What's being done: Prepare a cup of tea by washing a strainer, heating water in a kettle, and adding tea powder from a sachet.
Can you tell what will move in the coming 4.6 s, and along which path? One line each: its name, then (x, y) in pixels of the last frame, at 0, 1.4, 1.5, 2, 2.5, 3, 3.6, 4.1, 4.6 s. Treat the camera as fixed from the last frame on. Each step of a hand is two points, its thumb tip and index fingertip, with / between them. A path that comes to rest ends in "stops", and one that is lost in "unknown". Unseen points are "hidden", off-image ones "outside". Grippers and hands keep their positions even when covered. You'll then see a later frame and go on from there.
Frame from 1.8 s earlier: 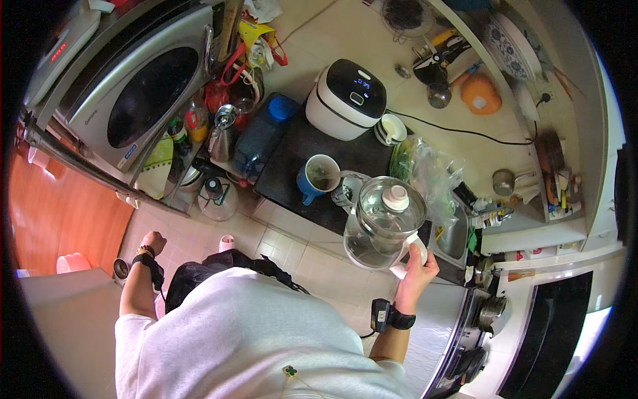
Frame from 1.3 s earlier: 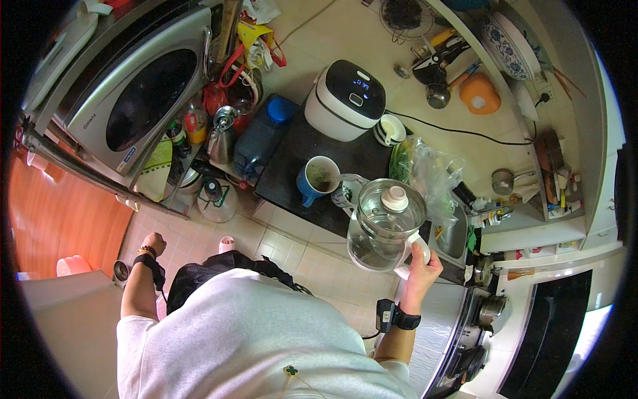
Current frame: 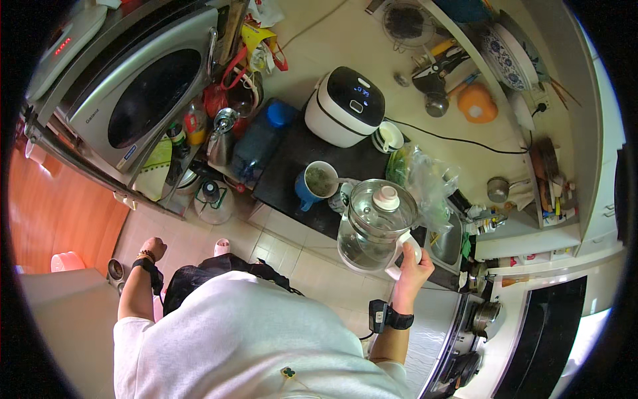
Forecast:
glass kettle with white handle: (376, 229) (367, 227) (367, 227) (377, 214) (388, 240) (389, 247) (394, 248) stops
round kettle lid with white knob: (384, 205) (374, 201) (373, 201) (399, 192) (402, 218) (400, 223) (405, 224) stops
left hand: (163, 249)/(159, 250) (165, 248)/(160, 251) (164, 248)/(159, 251) (163, 244)/(160, 245) (165, 242)/(161, 241) (167, 238)/(163, 239) (169, 235)/(165, 236) (169, 238)/(166, 239) (169, 241)/(166, 240)
right hand: (408, 243)/(406, 250) (400, 237)/(397, 246) (399, 236)/(397, 246) (416, 237)/(408, 247) (418, 254)/(413, 260) (417, 257)/(412, 263) (422, 258)/(418, 264) (424, 255)/(423, 261) (425, 254)/(424, 259)

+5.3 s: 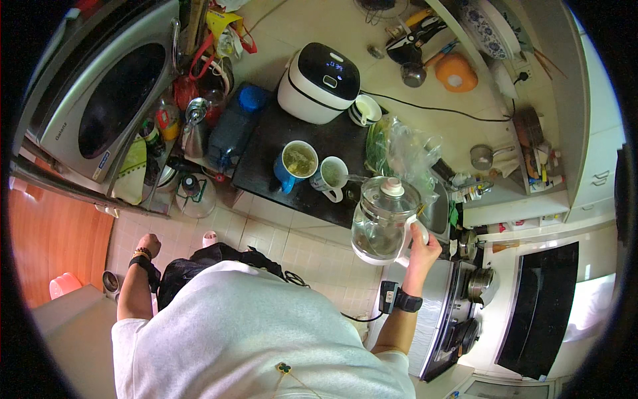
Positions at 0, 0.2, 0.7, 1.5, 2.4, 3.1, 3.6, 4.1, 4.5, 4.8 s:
glass kettle with white handle: (385, 222) (388, 223) (391, 219) (398, 209) (398, 251) (399, 239) (400, 237) (408, 218) (404, 206) (402, 205)
round kettle lid with white knob: (391, 195) (393, 195) (397, 191) (427, 189) (411, 238) (407, 225) (409, 221) (415, 201) (406, 184) (405, 182)
blue mug: (296, 164) (296, 164) (296, 164) (296, 164) (297, 161) (302, 173) (317, 167) (329, 156) stops
white patterned mug: (330, 177) (330, 177) (330, 177) (330, 177) (330, 177) (330, 177) (347, 175) (354, 173) stops
left hand: (156, 244)/(153, 245) (156, 247)/(154, 247) (147, 243)/(145, 243) (143, 227)/(143, 229) (279, 174)/(278, 187) (278, 184)/(272, 198) (293, 178)/(286, 192) (306, 165)/(300, 178) (224, 146)/(221, 152) (160, 166)/(163, 176)
right hand: (414, 225)/(414, 231) (417, 226)/(417, 231) (421, 222)/(422, 225) (436, 236)/(428, 243) (418, 275)/(416, 279) (415, 259)/(413, 261) (416, 256)/(414, 258) (430, 234)/(428, 239) (429, 210)/(427, 215) (429, 208)/(428, 212)

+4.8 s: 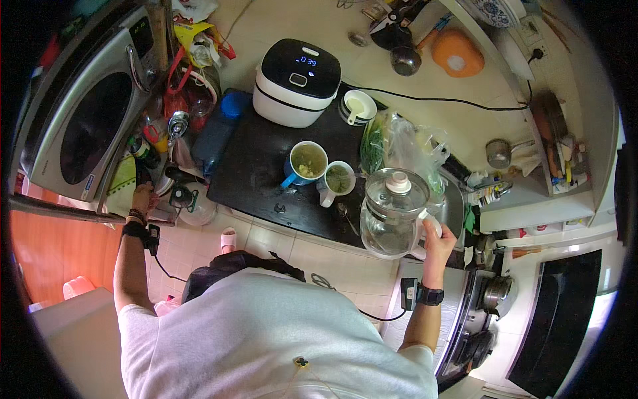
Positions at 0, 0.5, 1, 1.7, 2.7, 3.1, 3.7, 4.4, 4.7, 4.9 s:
glass kettle with white handle: (393, 216) (411, 231) (400, 272) (379, 257) (383, 261) (385, 258) (393, 260) (386, 260) (395, 252) (409, 237)
round kettle lid with white knob: (397, 189) (447, 211) (432, 257) (390, 233) (393, 235) (394, 232) (402, 233) (396, 234) (418, 234) (437, 220)
stainless steel thermos jug: (181, 143) (181, 143) (179, 142) (214, 128) (251, 149) (253, 148) (248, 158) stops
left hand: (149, 181)/(152, 190) (167, 160)/(162, 156) (170, 135)/(174, 145) (153, 118)/(155, 138) (219, 153)/(224, 132) (225, 148)/(247, 109) (187, 160)/(184, 135) (169, 185)/(169, 174) (169, 186)/(169, 176) (161, 163)/(164, 150)
right hand: (425, 221)/(425, 225) (459, 259)/(450, 258) (434, 304)/(422, 313) (406, 270)/(404, 276) (410, 271)/(409, 279) (413, 268)/(411, 277) (422, 271)/(420, 277) (414, 271)/(412, 278) (426, 280)/(419, 285) (445, 280)/(442, 278)

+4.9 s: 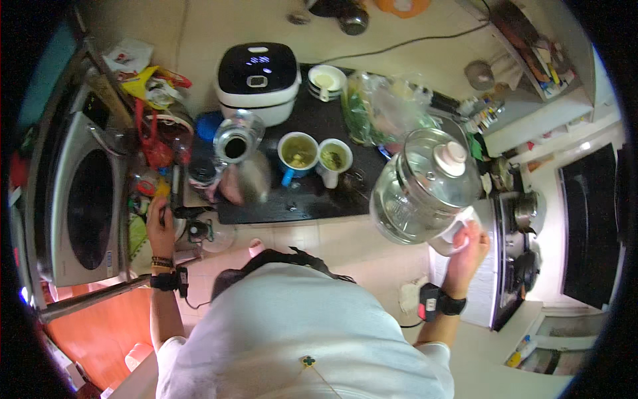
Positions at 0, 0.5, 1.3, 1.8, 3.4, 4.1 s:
glass kettle with white handle: (421, 192) (332, 172) (308, 163) (311, 155) (309, 134) (300, 128)
round kettle lid with white knob: (443, 167) (328, 128) (264, 121) (263, 115) (250, 112) (243, 113)
left hand: (166, 211)/(164, 198) (213, 169)/(269, 61) (215, 147)/(245, 89) (213, 146)/(246, 94) (198, 148)/(223, 82) (188, 145)/(216, 92)
right hand: (469, 223)/(466, 222) (406, 174)/(407, 178) (363, 131)/(370, 135) (359, 120)/(370, 121) (342, 91)/(362, 91) (329, 92)/(349, 84)

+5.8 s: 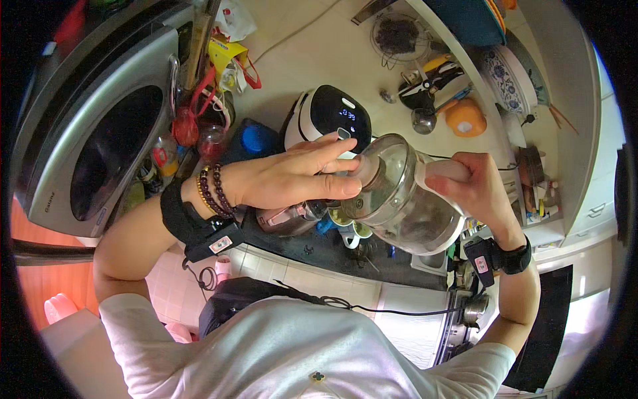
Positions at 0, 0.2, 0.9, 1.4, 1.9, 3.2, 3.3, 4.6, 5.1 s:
glass kettle with white handle: (405, 197) (405, 194) (400, 189) (397, 191) (364, 206) (406, 304) (404, 304) (346, 283) (296, 249)
round kettle lid with white knob: (374, 177) (372, 175) (361, 171) (345, 173) (337, 178) (422, 301) (421, 301) (356, 268) (303, 232)
stainless steel thermos jug: (290, 214) (290, 214) (290, 214) (290, 214) (290, 214) (310, 208) (315, 210) (316, 212) (207, 201)
left hand: (346, 189)/(350, 142) (342, 184)/(346, 140) (327, 164)/(331, 138) (303, 154)/(319, 148) (274, 157)/(306, 163) (278, 136)/(276, 131) (298, 122)/(293, 115) (280, 167)/(289, 211) (141, 133)/(170, 183)
right hand: (434, 183)/(447, 179) (431, 180)/(445, 178) (418, 173)/(437, 166) (398, 169)/(425, 159) (372, 174)/(390, 162) (433, 339)/(424, 332) (431, 340)/(422, 334) (398, 303)/(380, 305) (343, 272)/(334, 278)

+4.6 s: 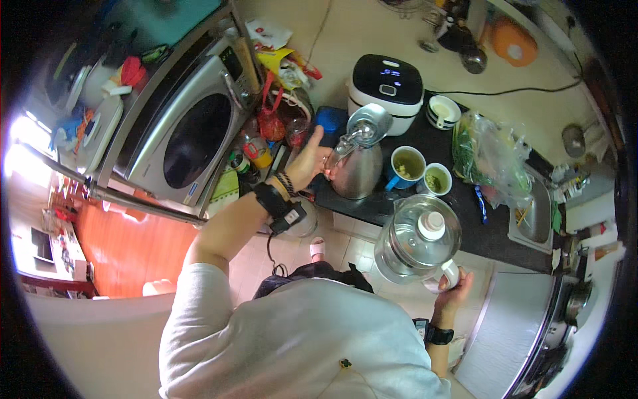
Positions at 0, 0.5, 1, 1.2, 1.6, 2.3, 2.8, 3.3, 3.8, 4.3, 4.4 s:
glass kettle with white handle: (415, 244) (358, 206) (356, 182) (357, 181) (352, 187) (334, 156) (335, 168) (268, 246) (273, 279) (288, 266) (287, 264)
round kettle lid with white knob: (427, 228) (365, 190) (370, 171) (369, 179) (367, 192) (345, 159) (338, 159) (332, 181) (357, 174) stops
stainless steel thermos jug: (356, 160) (247, 153) (280, 146) (284, 147) (286, 160) stops
left hand: (316, 126)/(338, 166) (204, 123)/(231, 152) (262, 137)/(275, 148) (262, 149)/(270, 157) (265, 159)/(270, 165) (282, 128)/(273, 125) (360, 218)/(368, 223) (278, 286)/(283, 290) (293, 291)/(295, 296) (308, 279)/(312, 285) (307, 275)/(310, 280)
right hand: (473, 272)/(453, 274) (405, 228)/(397, 236) (374, 214)/(373, 217) (368, 218)/(366, 219) (364, 227)/(368, 222) (350, 173)/(352, 155) (344, 165)/(350, 154) (334, 179)/(344, 176) (307, 210)/(295, 187) (299, 216)/(285, 202) (299, 217)/(286, 202)

